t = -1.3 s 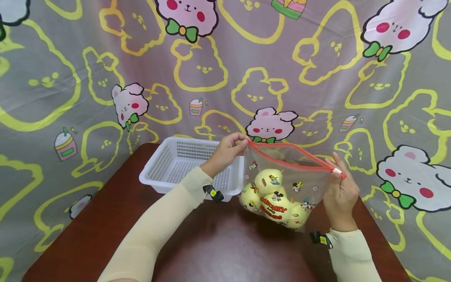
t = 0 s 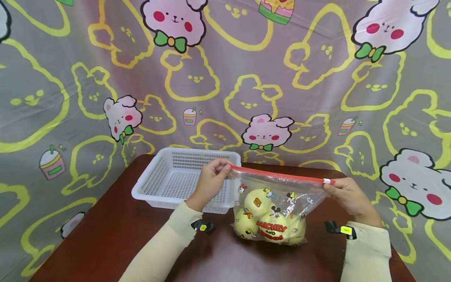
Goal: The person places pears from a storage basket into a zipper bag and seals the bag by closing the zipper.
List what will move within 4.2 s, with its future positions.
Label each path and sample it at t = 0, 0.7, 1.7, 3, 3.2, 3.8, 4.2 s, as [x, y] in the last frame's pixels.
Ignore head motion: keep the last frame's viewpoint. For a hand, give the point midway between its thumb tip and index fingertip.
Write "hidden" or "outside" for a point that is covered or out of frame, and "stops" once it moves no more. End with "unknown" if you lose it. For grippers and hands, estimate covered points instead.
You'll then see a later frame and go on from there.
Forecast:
clear Mickey zipper bag of pears: [273, 205] [274, 206] [275, 208] [275, 214] stops
left hand: [232, 167] [231, 170] [239, 169] [325, 182] stops

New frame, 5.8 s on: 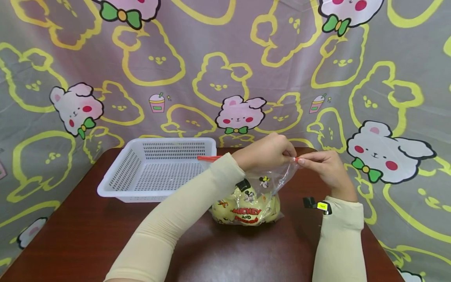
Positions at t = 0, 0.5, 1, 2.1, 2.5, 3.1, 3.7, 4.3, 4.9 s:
left hand: [295, 162] [291, 160] [286, 159] [282, 160] [283, 161] [283, 162] [281, 163] [276, 162] [270, 163]
right hand: [299, 160] [300, 160] [300, 160] [300, 162] [296, 161] [285, 160] stops

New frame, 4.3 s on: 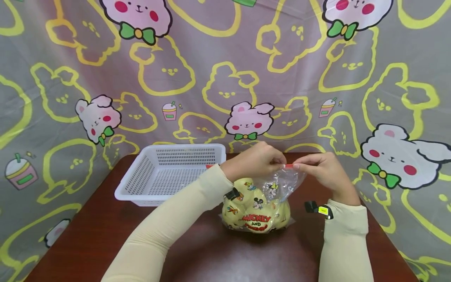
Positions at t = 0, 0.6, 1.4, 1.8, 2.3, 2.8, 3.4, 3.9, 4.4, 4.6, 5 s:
left hand: [284, 167] [278, 168] [272, 167] [268, 168] [266, 167] [266, 167] [268, 167] [268, 167] [266, 168] [265, 168] [263, 168]
right hand: [294, 166] [295, 167] [296, 166] [297, 166] [297, 166] [294, 164] [284, 163] [276, 166] stops

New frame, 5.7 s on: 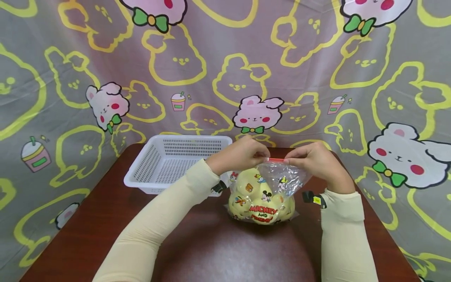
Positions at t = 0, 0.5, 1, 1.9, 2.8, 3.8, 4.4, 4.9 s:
left hand: [268, 160] [266, 160] [262, 159] [258, 158] [258, 160] [256, 161] [251, 161] [247, 160]
right hand: [285, 162] [286, 162] [286, 162] [285, 161] [268, 159] [264, 163] stops

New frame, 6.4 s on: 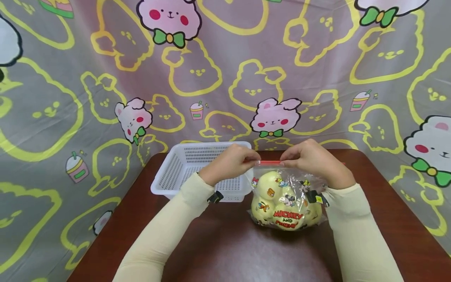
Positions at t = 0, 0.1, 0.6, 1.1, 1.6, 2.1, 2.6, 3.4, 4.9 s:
left hand: [260, 163] [259, 163] [259, 163] [260, 164] [259, 165] [257, 165] [253, 165] [248, 167] [248, 169]
right hand: [281, 165] [280, 165] [271, 165] [270, 165] [271, 166] [273, 166] [273, 167] [274, 167] [336, 171]

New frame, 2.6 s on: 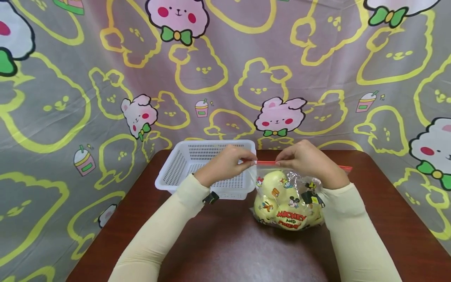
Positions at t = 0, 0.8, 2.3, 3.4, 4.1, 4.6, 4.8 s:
clear Mickey zipper bag of pears: [292, 196] [293, 197] [293, 197] [308, 219] [301, 203] [299, 199] [298, 199]
left hand: [256, 163] [251, 164] [251, 167] [256, 172] [263, 157] [295, 204] [295, 196]
right hand: [276, 165] [277, 165] [340, 171] [363, 177] [336, 161] [292, 200] [294, 190]

